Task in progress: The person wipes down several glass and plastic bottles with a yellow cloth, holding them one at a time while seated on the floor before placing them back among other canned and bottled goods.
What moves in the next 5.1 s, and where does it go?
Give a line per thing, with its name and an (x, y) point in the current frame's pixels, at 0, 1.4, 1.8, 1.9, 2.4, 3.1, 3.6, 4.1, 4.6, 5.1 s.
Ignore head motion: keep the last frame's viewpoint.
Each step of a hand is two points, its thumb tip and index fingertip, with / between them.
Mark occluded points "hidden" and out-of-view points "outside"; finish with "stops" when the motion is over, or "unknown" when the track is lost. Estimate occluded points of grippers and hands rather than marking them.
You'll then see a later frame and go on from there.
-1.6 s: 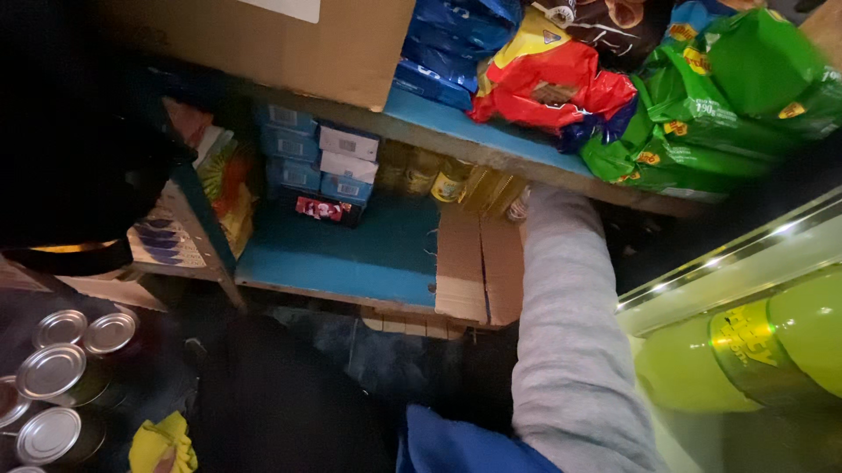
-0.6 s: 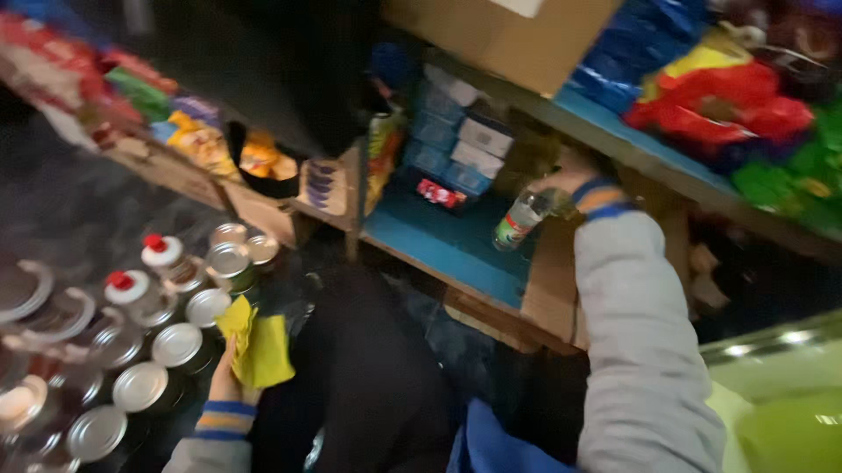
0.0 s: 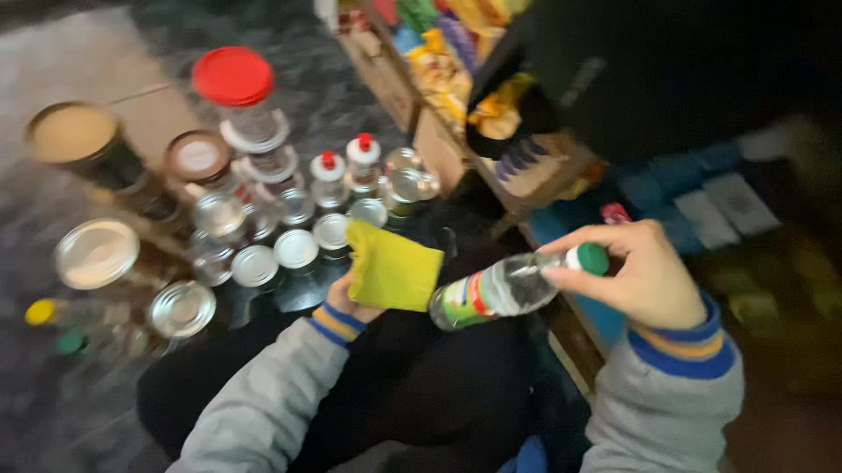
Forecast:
clear plastic bottle with green cap and green-red label: (510, 285) (430, 229) (429, 227) (428, 227) (426, 228) (424, 225) (418, 244) (394, 236) (308, 220) (302, 215)
yellow cloth: (391, 268) (395, 272) (370, 261) (373, 267) (382, 268) (375, 253) (394, 277) (389, 273) (322, 237) (304, 230)
left hand: (375, 261)/(397, 255) (411, 289)/(384, 241) (389, 257)/(381, 250) (378, 253)/(386, 261) (403, 279)/(373, 239) (398, 270)/(365, 232) (405, 285)/(390, 259) (405, 287)/(397, 263) (353, 242)/(312, 217) (336, 236)/(300, 212)
right hand: (548, 270)/(545, 246) (467, 179)/(453, 191) (472, 184)/(456, 194) (474, 184)/(458, 194) (468, 183)/(453, 193) (468, 182)/(451, 189) (458, 191)/(440, 202) (434, 202)/(387, 208) (365, 225)/(337, 228) (358, 267)/(355, 228)

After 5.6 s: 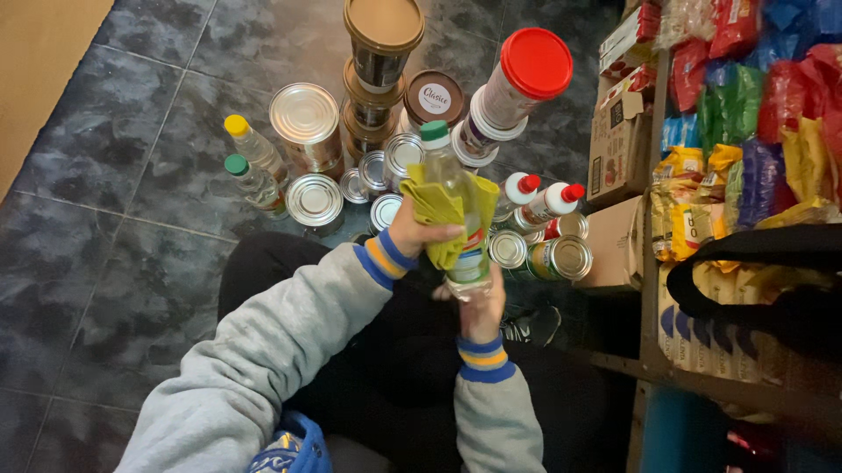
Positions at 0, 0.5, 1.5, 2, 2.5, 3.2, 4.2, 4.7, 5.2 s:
clear plastic bottle with green cap and green-red label: (455, 214) (449, 221) (442, 230) (453, 233) (453, 221) (445, 220) (458, 225) (443, 231) (450, 222)
yellow cloth: (446, 210) (434, 203) (413, 182) (438, 203) (444, 213) (428, 193) (449, 207) (423, 188) (438, 204)
left hand: (476, 234)/(458, 183) (460, 218)/(445, 165) (445, 190)/(430, 150) (461, 222)/(453, 172) (468, 244)/(451, 198) (457, 200)/(438, 166) (470, 231)/(456, 191) (447, 194)/(436, 160) (467, 222)/(454, 182)
right hand: (495, 284)/(465, 261) (448, 288)/(493, 259) (497, 291)/(483, 262) (505, 283)/(472, 279) (501, 289)/(467, 265) (438, 286)/(486, 261) (446, 282)/(495, 270) (498, 281)/(462, 273) (449, 287)/(485, 257)

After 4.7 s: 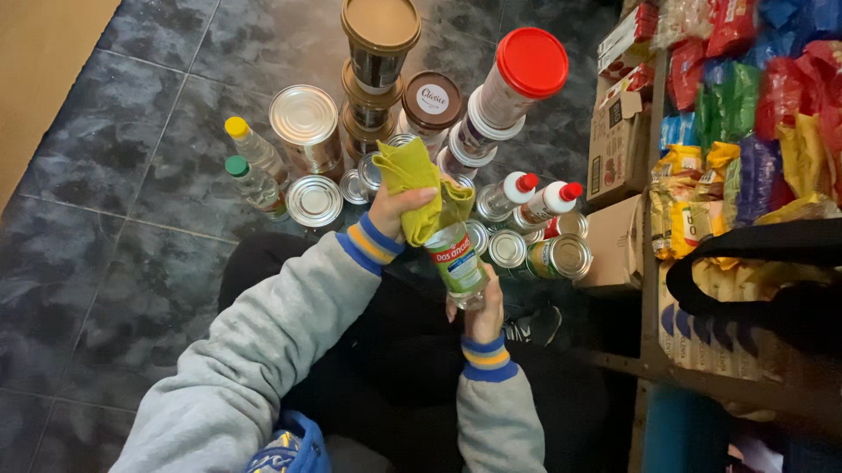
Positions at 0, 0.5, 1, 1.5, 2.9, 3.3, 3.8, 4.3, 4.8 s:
clear plastic bottle with green cap and green-red label: (442, 230) (449, 221) (451, 218) (439, 227) (453, 218) (451, 220) (456, 218) (453, 217) (450, 211)
yellow cloth: (422, 188) (437, 202) (441, 203) (412, 183) (439, 201) (442, 212) (448, 225) (447, 221) (446, 217)
left hand: (446, 193)/(435, 160) (466, 220)/(453, 181) (471, 226)/(455, 191) (437, 184)/(418, 154) (467, 220)/(449, 186) (471, 238)/(453, 195) (475, 243)/(459, 203) (474, 238)/(460, 198) (471, 231)/(457, 195)
right hand: (498, 280)/(462, 272) (449, 286)/(485, 256) (473, 283)/(472, 267) (453, 282)/(485, 257) (446, 282)/(498, 266) (503, 275)/(462, 262) (494, 279)/(452, 279) (498, 280)/(438, 280) (500, 278)/(439, 277)

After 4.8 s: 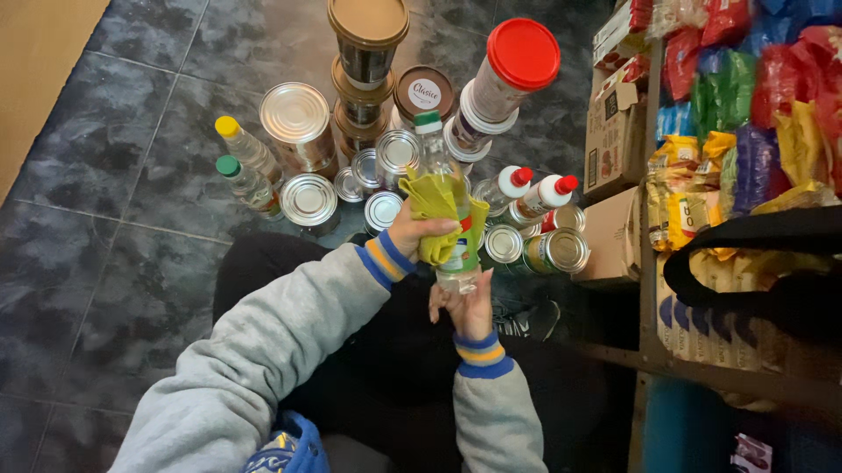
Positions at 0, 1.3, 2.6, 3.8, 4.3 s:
clear plastic bottle with green cap and green-red label: (446, 206) (450, 199) (506, 290) (541, 306) (544, 306)
yellow cloth: (442, 213) (450, 226) (476, 289) (461, 298) (464, 288)
left hand: (467, 226)/(453, 190) (473, 246)/(459, 203) (481, 309)/(494, 266) (471, 276)/(487, 286) (478, 251)/(490, 273)
right hand: (497, 272)/(437, 273) (488, 272)/(443, 263) (552, 316)/(563, 257) (615, 312)/(599, 318) (617, 313)/(602, 320)

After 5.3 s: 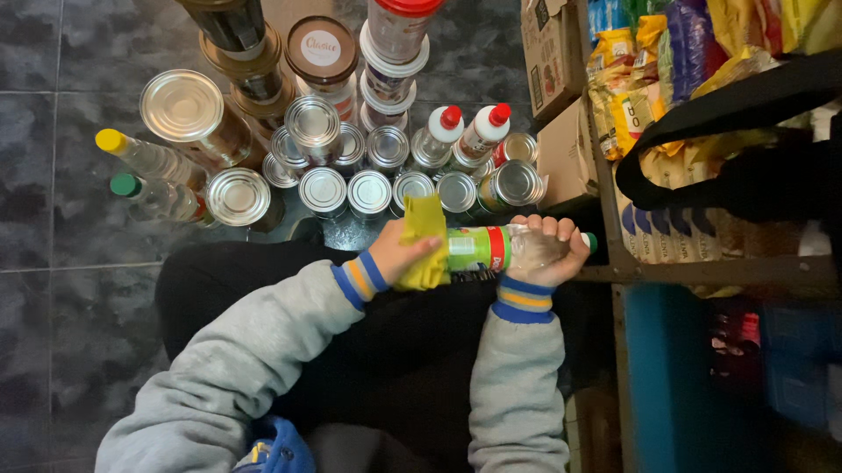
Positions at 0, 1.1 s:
clear plastic bottle with green cap and green-red label: (503, 247) (470, 250)
yellow cloth: (424, 243) (425, 283)
left hand: (443, 237)/(441, 234) (451, 280)/(448, 278)
right hand: (575, 235)/(560, 244) (509, 218)/(494, 195)

